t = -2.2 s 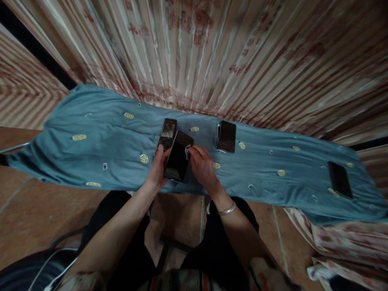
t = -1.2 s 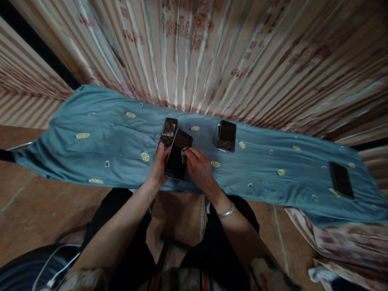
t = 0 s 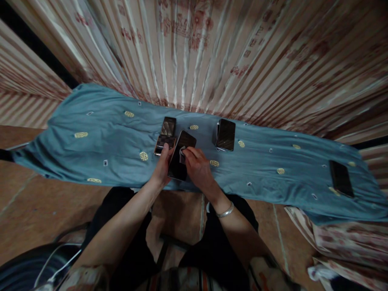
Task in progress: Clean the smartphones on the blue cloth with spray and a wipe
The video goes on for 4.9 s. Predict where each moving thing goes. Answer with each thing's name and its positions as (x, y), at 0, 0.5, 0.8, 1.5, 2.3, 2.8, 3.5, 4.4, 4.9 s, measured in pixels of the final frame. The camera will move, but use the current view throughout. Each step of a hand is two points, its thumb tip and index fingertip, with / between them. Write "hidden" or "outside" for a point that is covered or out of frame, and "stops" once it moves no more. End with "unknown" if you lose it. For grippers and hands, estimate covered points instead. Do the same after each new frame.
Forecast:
small white wipe: (182, 154) (184, 153) (181, 155) (179, 156) (178, 156) (171, 163) (169, 166) (175, 161) (174, 162)
left hand: (168, 140)/(186, 143) (172, 139)/(189, 145) (171, 140)/(187, 144) (174, 141)/(188, 146) (171, 140)/(185, 150) (165, 137)/(182, 145) (162, 137)/(181, 143) (162, 137)/(181, 144) (159, 134)/(179, 142)
right hand: (186, 155)/(179, 152) (188, 154)/(180, 151) (185, 156)/(176, 154) (183, 157)/(175, 155) (182, 158)/(174, 155) (175, 164)/(168, 161) (172, 168)/(165, 164) (179, 162)/(171, 158) (178, 163)/(170, 159)

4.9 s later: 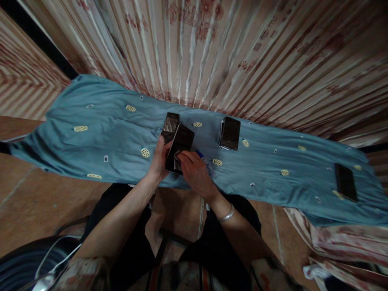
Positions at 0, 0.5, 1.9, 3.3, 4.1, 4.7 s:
lavender smartphone with black screen: (179, 148) (175, 146) (170, 142) (169, 142) (171, 142) (173, 142)
left hand: (161, 131)/(182, 139) (156, 128)/(178, 135) (145, 126)/(172, 130) (145, 129)/(173, 128) (148, 126)/(174, 131) (150, 126)/(175, 130)
right hand: (181, 161)/(172, 157) (178, 163)/(170, 160) (180, 163)/(172, 160) (177, 166)/(169, 164) (176, 168)/(167, 165) (178, 164)/(170, 162)

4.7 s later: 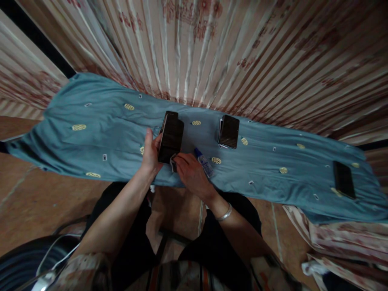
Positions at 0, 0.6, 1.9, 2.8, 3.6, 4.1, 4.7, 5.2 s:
lavender smartphone with black screen: (171, 140) (172, 141) (176, 146) (169, 142) (173, 141) (175, 142) (183, 147) (176, 149)
small white wipe: (173, 162) (170, 165) (167, 167) (176, 168) (183, 164) (186, 164) (191, 158) (179, 145)
left hand: (148, 124)/(174, 128) (149, 125)/(174, 130) (158, 129)/(181, 133) (158, 129)/(169, 129) (173, 138)/(161, 125) (179, 143)/(167, 125) (192, 154)/(179, 133) (175, 137)/(182, 139)
right hand: (177, 162)/(169, 161) (173, 166)/(165, 164) (170, 167)/(161, 165) (178, 158)/(177, 160) (184, 155)/(181, 153) (186, 154)/(184, 153) (190, 150)/(187, 144) (180, 148)/(173, 141)

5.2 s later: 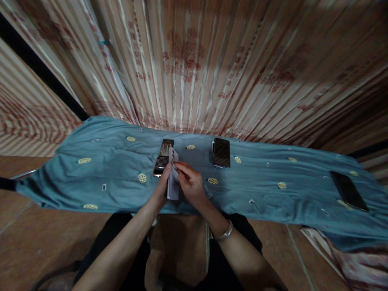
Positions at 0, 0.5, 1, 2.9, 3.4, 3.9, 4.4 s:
lavender smartphone with black screen: (173, 173) (175, 177) (180, 181) hidden (174, 169) (176, 174) (170, 170)
small white wipe: (175, 169) (176, 166) (184, 160) (175, 170) (174, 173) (173, 168) (165, 174)
left hand: (172, 162)/(179, 163) (171, 167)/(177, 162) (179, 165)/(188, 174) unknown
right hand: (177, 172)/(170, 165) (179, 168)/(171, 159) (188, 162)/(180, 154) (178, 172)/(170, 164) (175, 180)/(170, 167) (176, 177)/(168, 167) (170, 183)/(159, 172)

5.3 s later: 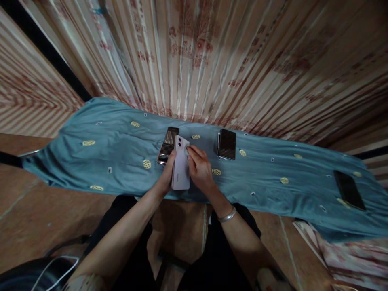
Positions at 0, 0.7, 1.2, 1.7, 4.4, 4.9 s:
lavender smartphone with black screen: hidden (168, 153) (171, 154) (171, 155) hidden (184, 166)
small white wipe: (187, 151) (177, 165) (173, 164) (166, 173) (198, 152) (192, 154)
right hand: (189, 156)/(183, 148) (181, 172)/(170, 162) (177, 172)/(167, 164) (168, 180)/(158, 171) (200, 156)/(194, 146) (196, 160)/(189, 149)

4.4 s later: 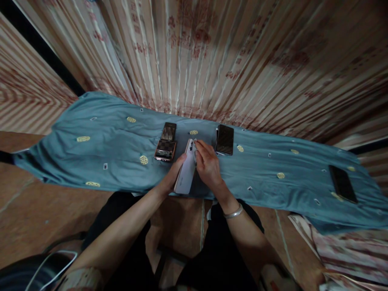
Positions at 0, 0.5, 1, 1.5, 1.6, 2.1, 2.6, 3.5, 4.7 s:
lavender smartphone with black screen: hidden (181, 162) (182, 163) (183, 165) (183, 165) (188, 169) (188, 169) (183, 164) (181, 162)

